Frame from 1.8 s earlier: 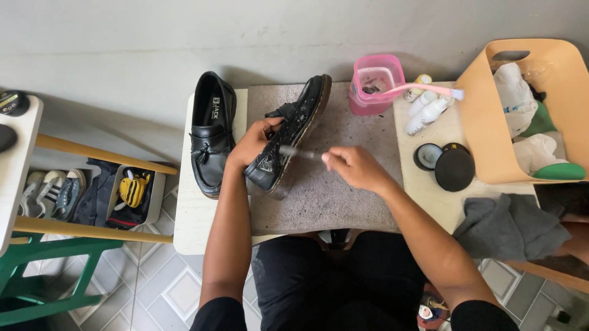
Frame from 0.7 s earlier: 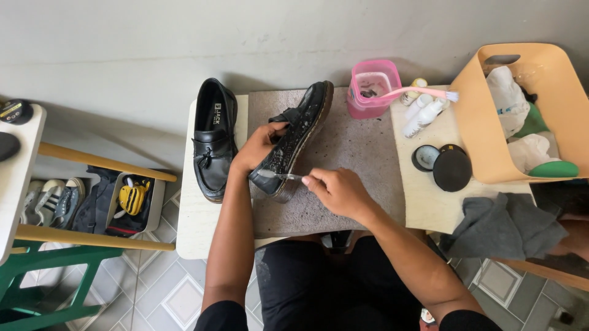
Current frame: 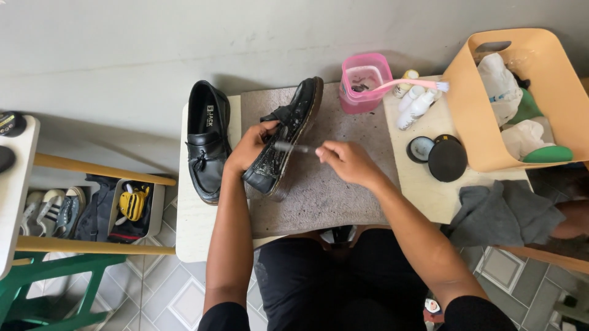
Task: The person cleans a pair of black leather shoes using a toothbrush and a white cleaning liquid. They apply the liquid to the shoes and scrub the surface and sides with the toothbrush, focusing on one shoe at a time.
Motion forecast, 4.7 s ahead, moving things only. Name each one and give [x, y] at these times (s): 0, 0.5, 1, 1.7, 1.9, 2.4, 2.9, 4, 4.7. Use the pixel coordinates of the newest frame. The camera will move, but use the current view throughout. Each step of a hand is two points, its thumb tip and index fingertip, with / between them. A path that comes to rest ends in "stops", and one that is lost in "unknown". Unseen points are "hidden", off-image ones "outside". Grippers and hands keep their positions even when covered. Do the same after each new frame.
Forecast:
black leather tassel loafer: [286, 136] [285, 137] [286, 137] [310, 148] [309, 159] [305, 159] [300, 151] [292, 143] [294, 149]
clear gray toothbrush: [302, 149] [317, 132] [326, 122] [403, 126] [388, 92] [377, 89] [347, 159] [334, 149] [364, 129]
left hand: [283, 143]/[285, 124] [287, 144]/[287, 123] [289, 143]/[290, 120] [276, 163]/[300, 164] [282, 167]/[306, 170] [294, 166]/[312, 169] [290, 147]/[304, 145] [275, 136]/[290, 135] [282, 142]/[298, 142]
right hand: [321, 151]/[321, 163] [335, 137]/[336, 150] [345, 125]/[346, 141] [424, 143]/[412, 146] [404, 105]/[405, 98] [394, 100]/[395, 96] [363, 171]/[358, 167] [353, 158]/[347, 156] [381, 138]/[375, 138]

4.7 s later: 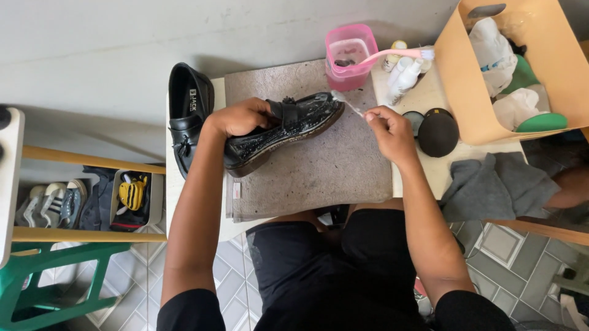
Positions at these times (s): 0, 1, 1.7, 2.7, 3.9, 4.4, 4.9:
black leather tassel loafer: [281, 131] [290, 142] [290, 139] [297, 128] [292, 135] stops
clear gray toothbrush: [352, 108] [351, 138] [347, 132] [386, 67] [299, 161] [294, 143] [293, 150]
left hand: [268, 124]/[284, 123] [283, 142]/[297, 138] [292, 124]/[286, 144] [289, 117]/[290, 125] [256, 100]/[265, 90] [246, 97]/[268, 88] [246, 97]/[267, 87]
right hand: [370, 117]/[364, 117] [367, 143]/[366, 151] [364, 140]/[361, 153] [409, 81]/[408, 95] [317, 156]/[315, 156] [312, 140]/[313, 143] [308, 143]/[309, 147]

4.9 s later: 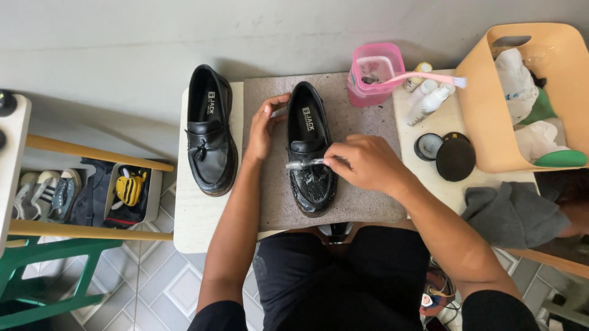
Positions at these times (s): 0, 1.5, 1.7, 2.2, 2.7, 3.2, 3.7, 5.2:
clear gray toothbrush: [313, 163] [313, 156] [314, 153] [326, 161] [320, 174] [322, 194] [319, 194] [344, 206]
right hand: [329, 157]/[330, 161] [328, 158]/[329, 159] [329, 154]/[332, 156] [345, 159]/[343, 160] [337, 171]/[336, 172] [337, 188]/[337, 194] [332, 188]/[338, 194] [358, 199]/[356, 199]

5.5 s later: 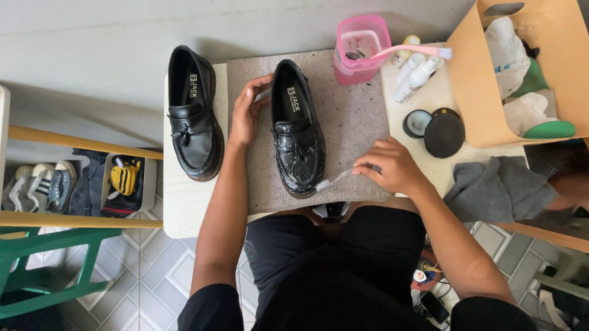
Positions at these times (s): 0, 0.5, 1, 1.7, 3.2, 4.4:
clear gray toothbrush: [341, 177] [337, 147] [323, 169] [332, 149] [317, 128] [373, 42]
right hand: [354, 167]/[354, 165] [352, 146]/[356, 145] [337, 163]/[340, 170] [350, 146]/[355, 150] [331, 133]/[335, 141] [396, 63]/[391, 46]

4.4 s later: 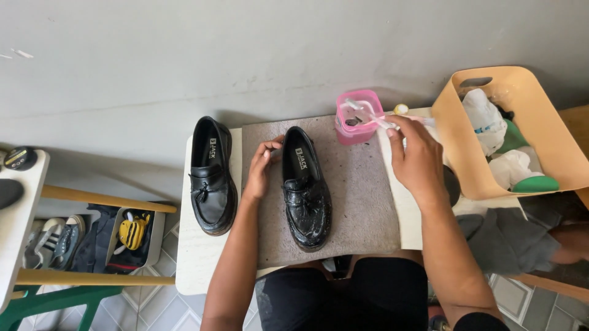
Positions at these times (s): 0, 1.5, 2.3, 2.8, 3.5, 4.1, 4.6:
clear gray toothbrush: [370, 114] [328, 205] [317, 206] [323, 201] [328, 195] [323, 200] [327, 190]
left hand: [269, 150]/[282, 145] [310, 146]/[316, 166] [272, 142]/[301, 164] stops
right hand: [391, 130]/[385, 117] [343, 212]/[338, 205] [332, 211]/[327, 205] [339, 204]/[336, 200] [343, 199]/[339, 196] [338, 198]/[335, 196] [345, 190]/[342, 190]

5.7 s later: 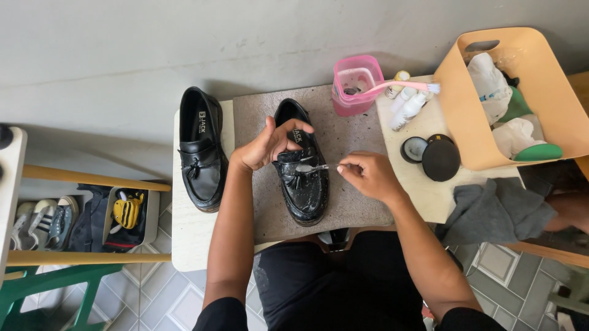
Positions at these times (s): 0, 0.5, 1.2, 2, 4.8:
clear gray toothbrush: [322, 166] [331, 156] [306, 161] [305, 182] [340, 159]
left hand: [264, 117]/[310, 136] [261, 115]/[312, 126] [260, 113]/[311, 118] [256, 110]/[315, 117] outside
right hand: [339, 167]/[339, 169] [347, 161]/[346, 165] [321, 166]/[324, 167] [321, 179]/[328, 183] [352, 165]/[354, 170]

